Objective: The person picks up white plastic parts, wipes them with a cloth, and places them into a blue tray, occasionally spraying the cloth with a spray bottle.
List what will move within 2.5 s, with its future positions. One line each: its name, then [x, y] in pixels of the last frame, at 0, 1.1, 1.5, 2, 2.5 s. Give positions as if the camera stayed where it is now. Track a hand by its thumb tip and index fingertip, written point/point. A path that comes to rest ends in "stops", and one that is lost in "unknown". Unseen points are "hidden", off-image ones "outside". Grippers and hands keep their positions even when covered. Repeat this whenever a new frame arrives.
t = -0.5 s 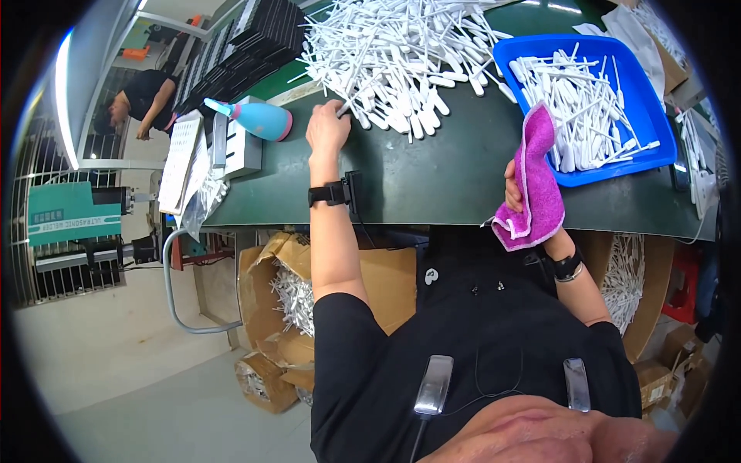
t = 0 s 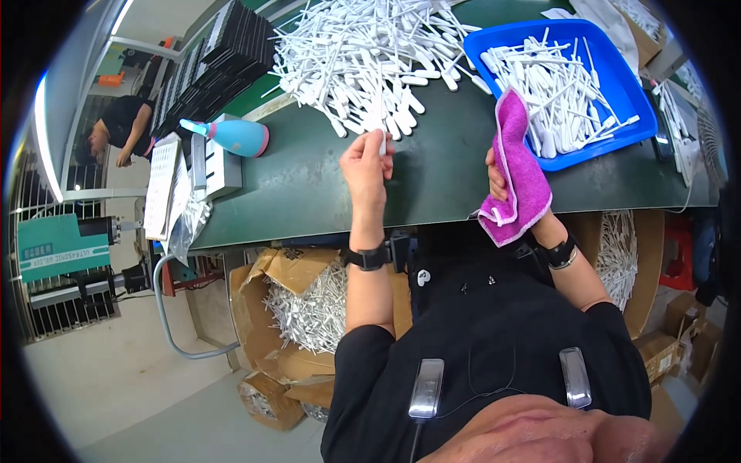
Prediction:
purple cloth: [520, 176] [500, 161] [484, 185] [505, 181] [495, 174]
white plastic part: [382, 133] [480, 199] [441, 135] [492, 44] hidden
left hand: [380, 131]/[392, 136] [483, 196]/[488, 211] [446, 141]/[450, 153] [488, 34]/[497, 48] [383, 104]/[365, 104]
right hand: [508, 156]/[488, 162] [494, 163]/[476, 174] [462, 180]/[453, 152] [486, 182]/[472, 197] [485, 180]/[470, 193]

